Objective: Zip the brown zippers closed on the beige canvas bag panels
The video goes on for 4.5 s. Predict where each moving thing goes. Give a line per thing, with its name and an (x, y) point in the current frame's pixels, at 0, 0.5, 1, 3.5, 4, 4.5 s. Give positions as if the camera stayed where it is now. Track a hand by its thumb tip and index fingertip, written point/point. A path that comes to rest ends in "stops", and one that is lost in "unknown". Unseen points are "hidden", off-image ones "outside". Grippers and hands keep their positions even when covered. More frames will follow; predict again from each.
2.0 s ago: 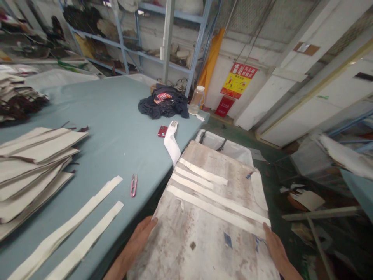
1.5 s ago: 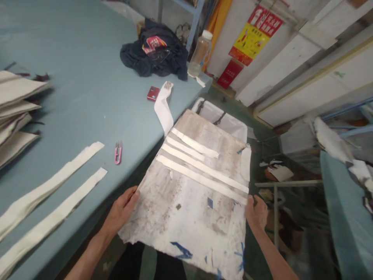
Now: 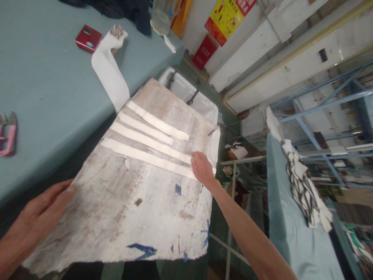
cream fabric strip: (157, 123) (157, 123) (157, 123) (148, 129) (143, 126) (145, 123)
right hand: (189, 160)/(190, 155) (188, 145)/(190, 140) (165, 126)/(165, 122) (128, 111)/(127, 115) (129, 111)/(128, 114) (135, 105)/(135, 105)

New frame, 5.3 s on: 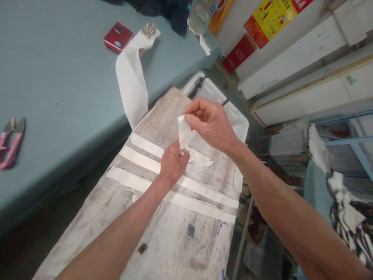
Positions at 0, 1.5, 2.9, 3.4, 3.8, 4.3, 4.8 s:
cream fabric strip: (186, 145) (207, 162) hidden hidden hidden hidden hidden
left hand: (185, 153)/(186, 152) (212, 215)/(211, 211) unknown
right hand: (187, 116)/(186, 116) (221, 109)/(221, 107) unknown

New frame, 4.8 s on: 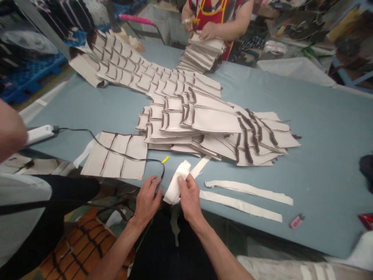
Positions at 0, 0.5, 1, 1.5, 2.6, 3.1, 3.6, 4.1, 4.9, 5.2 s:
cream fabric strip: (177, 184) (178, 179) (172, 178) (170, 172) hidden hidden hidden hidden hidden hidden
short cream fabric strip: outside outside outside outside outside outside outside outside (313, 261) (311, 260)
black cable with yellow tag: (137, 159) (134, 157) (130, 156) (130, 156) hidden hidden hidden hidden hidden hidden
left hand: (161, 186)/(163, 180) (165, 174)/(168, 173) (167, 183)/(168, 184) (160, 180)/(157, 178) unknown
right hand: (179, 175)/(176, 178) (183, 169)/(179, 170) (172, 170)/(174, 169) (173, 180)/(175, 180) outside outside outside (351, 269)/(342, 261) (338, 266)/(336, 266) (340, 266)/(334, 265)

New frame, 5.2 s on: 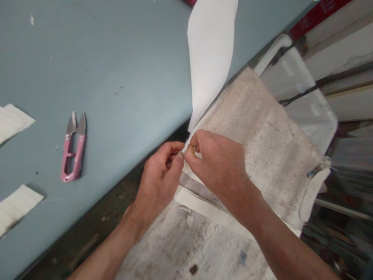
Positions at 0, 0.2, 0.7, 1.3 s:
left hand: (183, 155)/(188, 149) (183, 155)/(187, 148) (183, 154)/(188, 146) (192, 152)/(196, 150)

